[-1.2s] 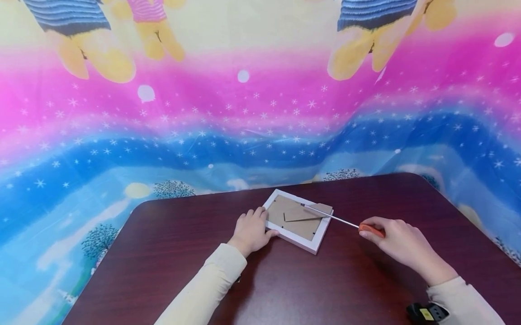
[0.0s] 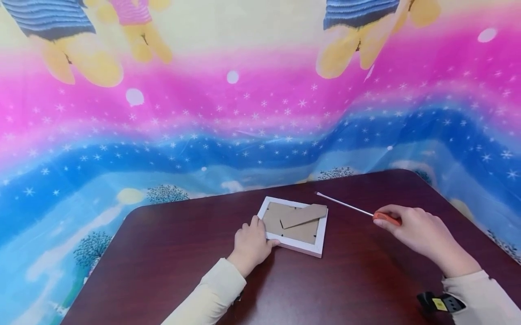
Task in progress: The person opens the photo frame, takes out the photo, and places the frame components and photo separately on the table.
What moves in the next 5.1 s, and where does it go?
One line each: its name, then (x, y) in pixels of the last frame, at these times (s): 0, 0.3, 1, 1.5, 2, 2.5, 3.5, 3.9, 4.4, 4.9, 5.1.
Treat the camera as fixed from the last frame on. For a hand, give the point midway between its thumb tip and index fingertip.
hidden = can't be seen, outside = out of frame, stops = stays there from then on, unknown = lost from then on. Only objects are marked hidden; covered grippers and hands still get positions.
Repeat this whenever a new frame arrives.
orange-handled screwdriver: (365, 212) (367, 213) (365, 215) (366, 212) (333, 206) (305, 204) (303, 215) (302, 214) (302, 205) (289, 196) (284, 194)
right hand: (376, 218) (378, 220) (376, 222) (375, 219) (345, 209) (317, 207) (316, 217) (315, 218) (313, 205) (302, 193) (297, 188)

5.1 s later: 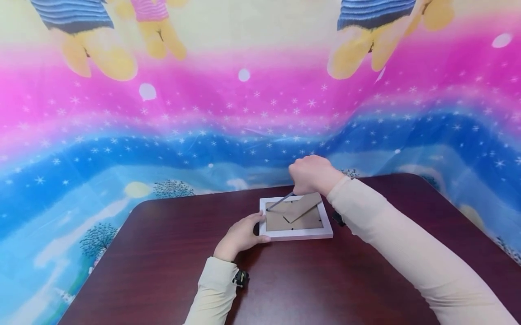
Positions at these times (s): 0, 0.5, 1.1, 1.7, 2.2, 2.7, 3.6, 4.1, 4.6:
orange-handled screwdriver: (291, 193) (301, 195) (304, 196) (297, 193) (283, 188) (293, 192) (278, 194) (271, 196) (293, 194)
right hand: (304, 187) (311, 196) (317, 197) (311, 188) (296, 180) (308, 188) (291, 187) (280, 184) (310, 189)

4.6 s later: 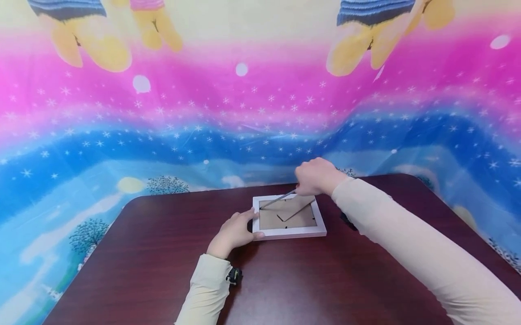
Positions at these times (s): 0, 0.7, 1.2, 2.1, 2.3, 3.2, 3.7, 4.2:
orange-handled screwdriver: (290, 192) (297, 193) (285, 187) (268, 189) (266, 190) (266, 191) (284, 189) (295, 195)
right hand: (307, 187) (311, 190) (299, 178) (274, 175) (270, 175) (271, 176) (298, 184) (309, 195)

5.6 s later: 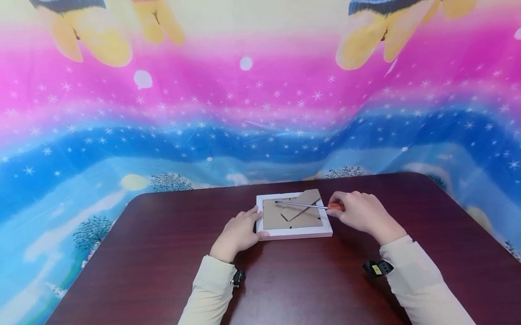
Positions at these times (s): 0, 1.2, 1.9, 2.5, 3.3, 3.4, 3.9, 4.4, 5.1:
orange-handled screwdriver: (318, 207) (332, 198) (339, 196) (338, 196) (336, 198) stops
left hand: (269, 224) (271, 233) (268, 231) (267, 230) (276, 237) (277, 238) (287, 234) (280, 228) (278, 230)
right hand: (333, 210) (345, 203) stops

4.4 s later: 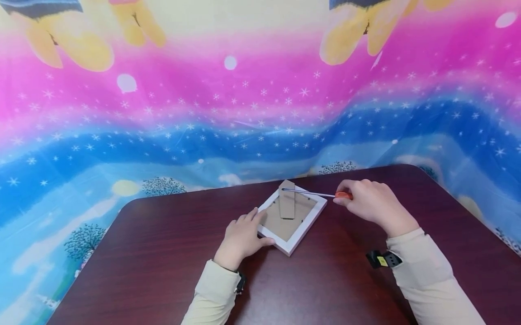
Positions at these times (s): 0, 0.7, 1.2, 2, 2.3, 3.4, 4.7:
orange-handled screwdriver: (326, 195) (326, 196) (327, 196) (326, 197) (326, 197) (314, 205) (306, 208)
right hand: (340, 199) (340, 199) (339, 199) (339, 200) (338, 201) (327, 208) (319, 212)

